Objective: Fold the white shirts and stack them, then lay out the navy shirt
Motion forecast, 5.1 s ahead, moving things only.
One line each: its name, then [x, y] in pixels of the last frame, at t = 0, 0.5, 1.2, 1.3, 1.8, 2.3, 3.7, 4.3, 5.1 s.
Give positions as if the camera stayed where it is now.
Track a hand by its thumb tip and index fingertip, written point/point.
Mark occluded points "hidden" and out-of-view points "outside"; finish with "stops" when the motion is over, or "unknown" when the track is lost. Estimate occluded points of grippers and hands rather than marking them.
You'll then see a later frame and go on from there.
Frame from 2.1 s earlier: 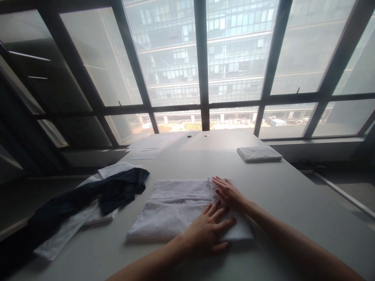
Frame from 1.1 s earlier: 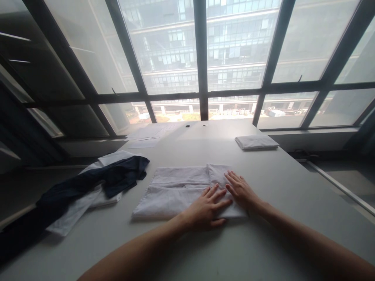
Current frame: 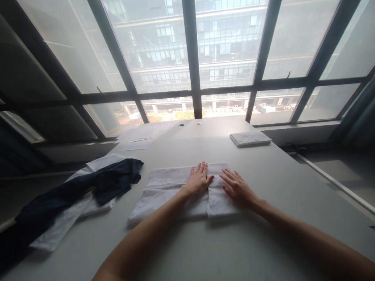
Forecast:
white shirt: [185, 192] [185, 192] [185, 192] [185, 192] [186, 192] [185, 191] [201, 216] stops
left hand: [214, 176]/[208, 165] [198, 177]/[195, 168] [150, 187]/[144, 189] [151, 187]/[144, 192] [154, 184]/[147, 190] [157, 177]/[159, 172] [194, 197]/[205, 182] [159, 198]/[171, 183] [161, 199]/[171, 191]
right hand: [223, 187]/[218, 176] [215, 204]/[209, 185] unknown

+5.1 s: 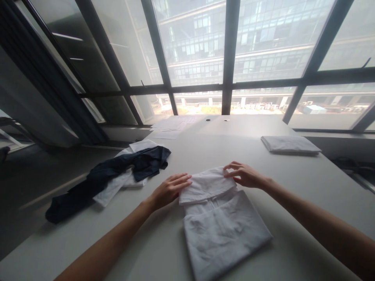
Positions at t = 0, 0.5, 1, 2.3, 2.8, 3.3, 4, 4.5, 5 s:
white shirt: [220, 216] [220, 217] [220, 217] [219, 217] [219, 215] [227, 205] [226, 195] [228, 196] [228, 196]
left hand: [183, 188]/[193, 183] [191, 204]/[201, 198] [186, 207]/[198, 201] [207, 191]/[207, 177] [201, 195]/[210, 183] [212, 203]/[210, 186] [208, 172]/[210, 164] [209, 199]/[212, 183] [219, 176]/[224, 169]
right hand: [230, 177]/[222, 178] [237, 182]/[223, 180] [240, 182]/[226, 179] [218, 185]/[211, 173] [223, 187]/[217, 176] [238, 205]/[227, 198] [216, 207]/[207, 199] [215, 206]/[206, 198] unknown

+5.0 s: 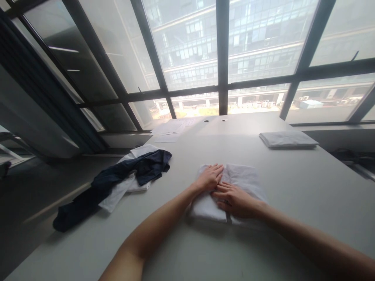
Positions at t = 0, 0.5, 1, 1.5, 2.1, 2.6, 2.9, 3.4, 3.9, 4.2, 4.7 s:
white shirt: [227, 193] [227, 193] [227, 193] [227, 193] [227, 193] [226, 190] [226, 189] [206, 192] [204, 192] [210, 190] [213, 184]
left hand: [220, 174]/[225, 167] [217, 173]/[215, 164] [231, 188]/[228, 172] [224, 171]/[222, 164] [231, 207]/[229, 181] [225, 174]/[224, 165] [224, 191]/[223, 176] [207, 175]/[211, 177] [200, 173]/[201, 163] [205, 180]/[206, 169] [216, 226]/[233, 203]

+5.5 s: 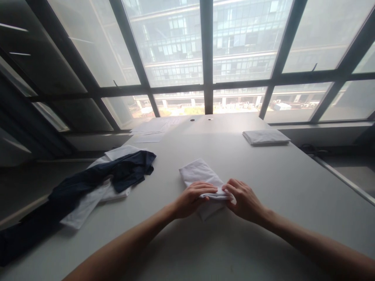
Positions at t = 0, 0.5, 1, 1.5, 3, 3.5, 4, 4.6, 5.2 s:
white shirt: [205, 186] [206, 186] [206, 188] [208, 187] [210, 179] [211, 180] [218, 171] [239, 154] [271, 143]
left hand: [211, 199]/[220, 192] [211, 212]/[220, 206] [204, 183]/[212, 176] [209, 176]/[215, 170] [190, 155]/[190, 155] [198, 168]/[197, 169] [199, 160]/[202, 162] [219, 140]/[223, 140] [248, 141]/[248, 142]
right hand: [230, 199]/[224, 195] [233, 199]/[221, 194] [224, 209]/[214, 201] [201, 199]/[196, 195] [240, 167]/[240, 163] [234, 191]/[235, 188] [243, 179]/[242, 178] [266, 170]/[258, 167] [296, 142]/[295, 139]

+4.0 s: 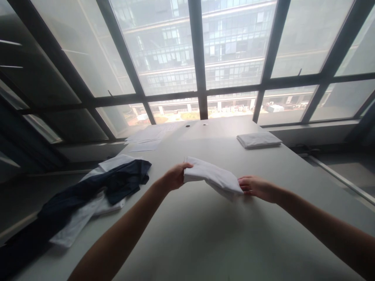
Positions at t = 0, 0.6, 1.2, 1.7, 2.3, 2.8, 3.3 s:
white shirt: [213, 177] [232, 160] [263, 147] [261, 128] [258, 136] [261, 137] [261, 137]
left hand: [194, 167]/[197, 168] [212, 147]/[215, 147] [241, 146]/[241, 146] [253, 130]/[248, 128] [251, 140]/[247, 136] [222, 147]/[221, 143] [196, 175]/[198, 169]
right hand: [237, 184]/[237, 183] [258, 174]/[251, 171] [286, 144]/[284, 142] [279, 124]/[282, 123] [273, 134]/[276, 131] [238, 142]/[235, 140] [205, 166]/[205, 163]

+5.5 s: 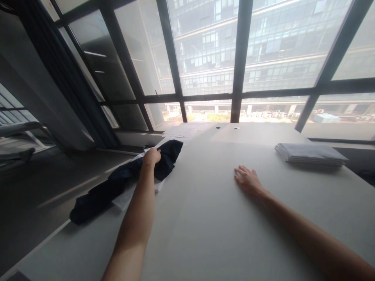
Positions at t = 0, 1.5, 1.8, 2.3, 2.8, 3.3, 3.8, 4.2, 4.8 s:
navy shirt: [128, 176] [218, 171] [223, 172] [224, 173] [230, 177] [231, 179] [230, 173] [231, 176] [233, 180]
left hand: [162, 150]/[160, 151] [229, 179]/[224, 165] [231, 179]/[226, 168] [224, 171]/[224, 170] [225, 177]/[225, 172] [225, 179]/[226, 175] [227, 179]/[234, 177] [228, 188]/[237, 181] [232, 198]/[242, 194]
right hand: [236, 176]/[235, 170] [276, 155]/[272, 152] [297, 153]/[297, 149] [262, 173]/[260, 172] [263, 175]/[259, 172] [265, 186]/[258, 184] [271, 158]/[268, 151] [283, 165]/[285, 167] [270, 179]/[265, 180]

